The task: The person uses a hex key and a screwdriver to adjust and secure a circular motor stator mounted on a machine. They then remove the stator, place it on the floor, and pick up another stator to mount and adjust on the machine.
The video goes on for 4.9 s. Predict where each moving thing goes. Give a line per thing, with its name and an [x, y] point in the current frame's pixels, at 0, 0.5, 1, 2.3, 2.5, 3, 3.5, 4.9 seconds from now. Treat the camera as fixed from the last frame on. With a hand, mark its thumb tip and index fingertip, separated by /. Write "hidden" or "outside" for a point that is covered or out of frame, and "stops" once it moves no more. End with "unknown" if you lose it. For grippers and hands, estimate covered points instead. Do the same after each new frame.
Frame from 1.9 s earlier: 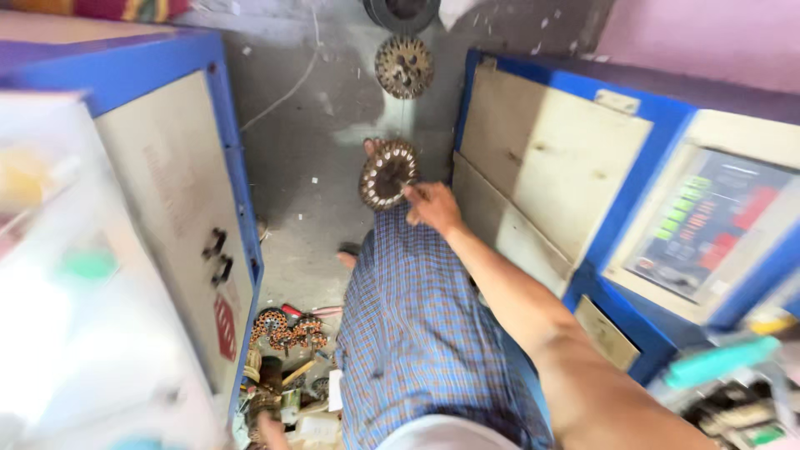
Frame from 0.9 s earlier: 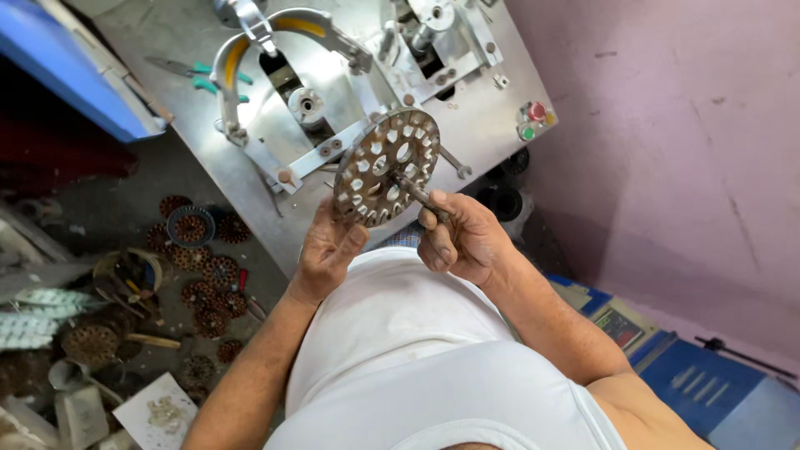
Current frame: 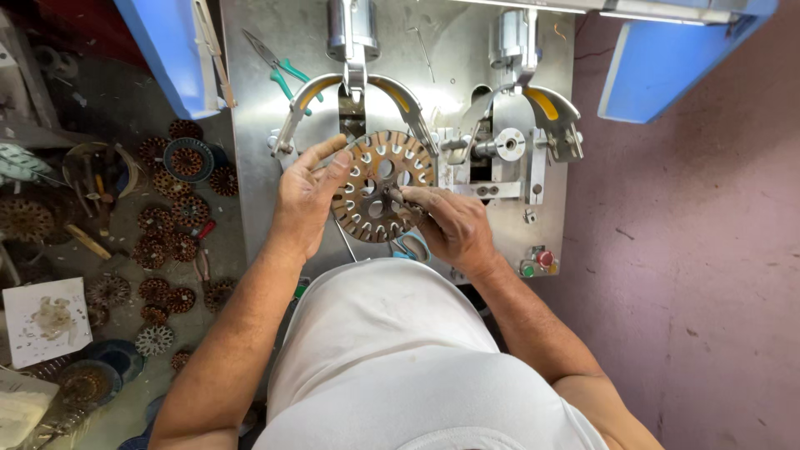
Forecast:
round slotted motor stator with shaft: [381, 186] [396, 162] [400, 163] [405, 145] [405, 148] [401, 148] [387, 145] [431, 120]
left hand: [344, 160]/[344, 140] [356, 174]/[362, 160] [358, 169]/[361, 154] [350, 152]/[359, 158] [339, 155]/[351, 161] [354, 163]/[357, 156] [345, 152]/[347, 155] [331, 200]/[339, 192]
right hand: [405, 210]/[406, 189] [411, 189]/[417, 166] [410, 179]/[412, 158] [435, 155]/[439, 133] [439, 153]/[442, 133] [445, 168]/[447, 156] [463, 229]/[466, 221] [494, 153]/[498, 144]

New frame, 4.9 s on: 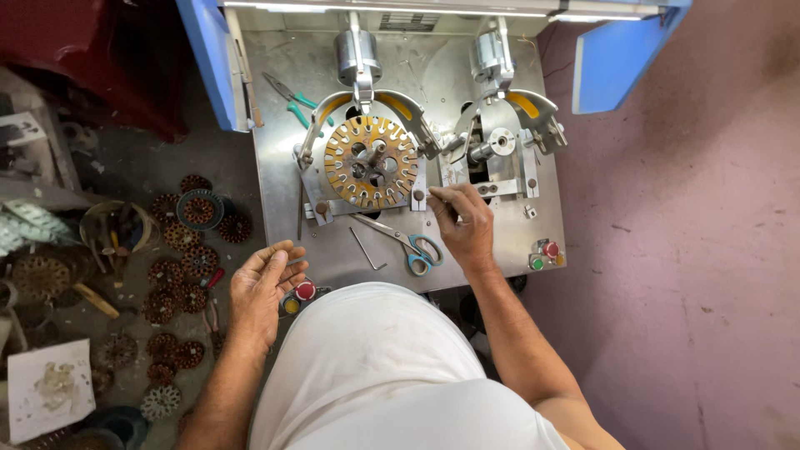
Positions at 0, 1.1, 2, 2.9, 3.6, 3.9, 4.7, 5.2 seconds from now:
left hand: [282, 254]/[291, 247] [279, 358]/[286, 352] [278, 388]/[280, 382] [261, 310]/[265, 300] [343, 306]/[337, 295] [347, 310]/[342, 300] [347, 291]/[337, 277] [370, 326]/[365, 313]
right hand: [429, 200]/[432, 191] [296, 324]/[295, 318] [321, 323]/[318, 318] [383, 311]/[380, 301] [459, 434]/[468, 433] [480, 444]/[492, 447] outside outside

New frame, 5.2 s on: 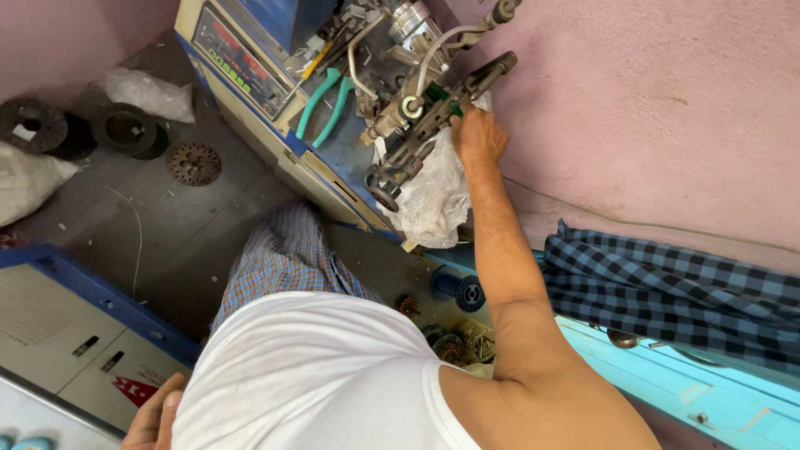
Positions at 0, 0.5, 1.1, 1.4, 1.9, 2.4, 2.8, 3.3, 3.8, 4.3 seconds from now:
round slotted motor stator with shaft: [46, 408] [46, 408] [46, 408] [46, 408] outside outside outside outside outside outside
green-handled screwdriver: [445, 101] [519, 115] outside outside outside outside outside outside outside outside
left hand: [174, 390]/[173, 382] [145, 416]/[156, 395] outside outside outside outside outside outside outside outside
right hand: [452, 117]/[462, 108] [501, 106]/[519, 90] outside outside outside outside outside outside outside outside

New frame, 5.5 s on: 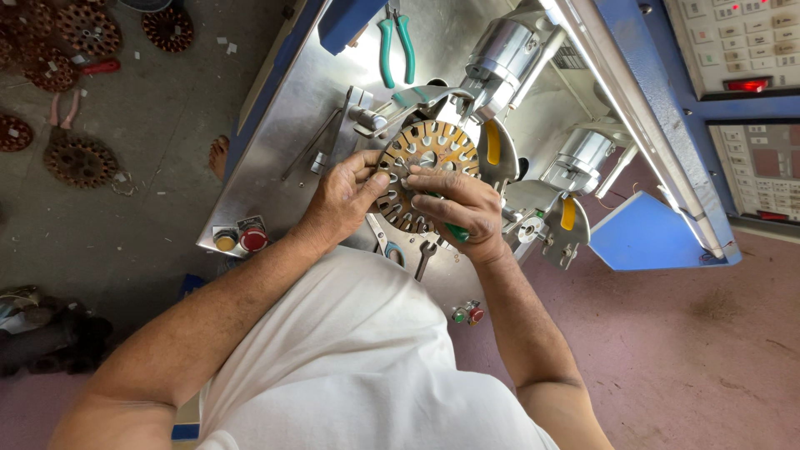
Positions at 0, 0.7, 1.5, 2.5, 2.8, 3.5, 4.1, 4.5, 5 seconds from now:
green-handled screwdriver: [450, 225] [471, 246] [423, 231] [422, 215] [420, 216] [430, 224] [426, 225] [433, 218] [456, 203]
left hand: [385, 176]/[395, 164] [384, 183]/[380, 161] [380, 172]/[386, 163] [379, 169]/[383, 161] [384, 170]/[387, 156] [393, 167]/[387, 168] [380, 173]/[380, 155] [375, 174]/[372, 148] [375, 178]/[376, 154]
right hand: [412, 205]/[412, 200] [438, 238]/[452, 231] [411, 226]/[408, 205] [414, 220]/[414, 219] [409, 228]/[415, 231] [412, 230]/[423, 225] [410, 214]/[420, 200] [413, 205]/[425, 197] [432, 193]/[451, 190]

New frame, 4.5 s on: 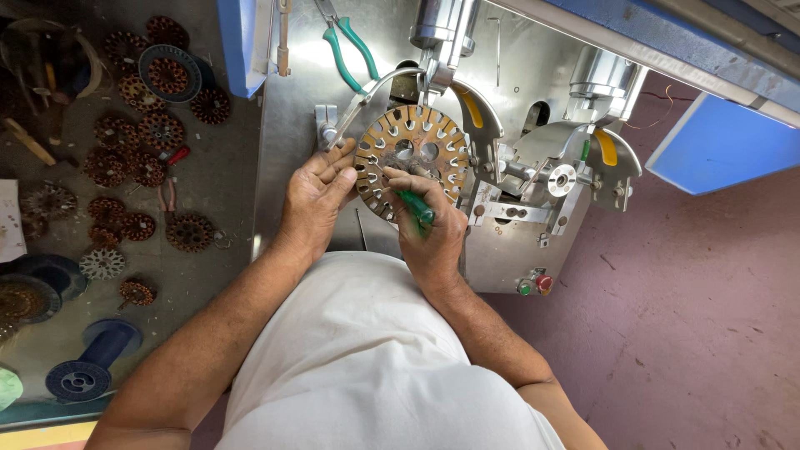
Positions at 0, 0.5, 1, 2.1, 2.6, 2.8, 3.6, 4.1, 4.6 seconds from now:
round slotted motor stator with shaft: [411, 164] [408, 162] [404, 157] [399, 153] [396, 160] [394, 161] [422, 171] stops
green-handled screwdriver: [411, 202] [424, 184] [412, 184] [361, 171] [379, 158] [372, 156] [360, 178] [368, 166] [379, 165]
steel open-ended wrench: hidden hidden hidden hidden [455, 257] [455, 257] [455, 257] [471, 262] [551, 265]
left hand: [353, 171]/[351, 143] [354, 174]/[357, 149] [358, 177]/[368, 156] [357, 172]/[369, 154] [359, 172]/[370, 154] [361, 171]/[371, 151] [380, 188]/[366, 165] [389, 175]/[371, 153] [400, 175]/[378, 155]
right hand: [390, 193]/[396, 184] [397, 179]/[417, 171] [387, 181]/[401, 172] [354, 164]/[357, 157] [359, 160]/[364, 148] [358, 157]/[362, 146] [456, 262]/[463, 261] [469, 288]/[478, 280] [577, 277]/[574, 272]

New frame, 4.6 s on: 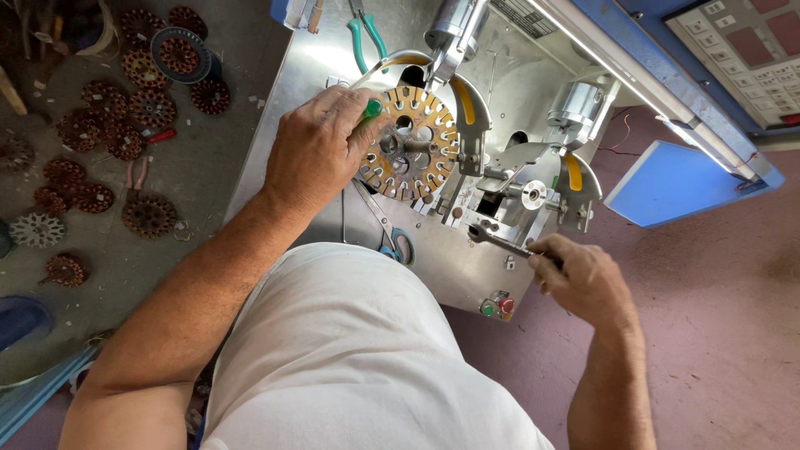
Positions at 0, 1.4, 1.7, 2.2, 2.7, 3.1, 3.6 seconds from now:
green-handled screwdriver: [371, 110] [374, 103] [374, 104] [373, 105] [371, 105] [289, 186] [247, 198]
steel open-ended wrench: [512, 247] [423, 25] [424, 45] [424, 62] [408, 95] [494, 235] [481, 257]
left hand: [389, 121]/[371, 101] [389, 112]/[375, 92] [390, 114]/[375, 94] [392, 113]/[372, 97] [393, 110]/[375, 89] [304, 176]/[302, 161] [262, 200]/[274, 186]
right hand: [536, 254]/[533, 253] [466, 33]/[460, 28] [464, 53]/[458, 49] [462, 71]/[455, 66] [452, 90]/[442, 92] [523, 241]/[507, 235] [484, 276]/[492, 270]

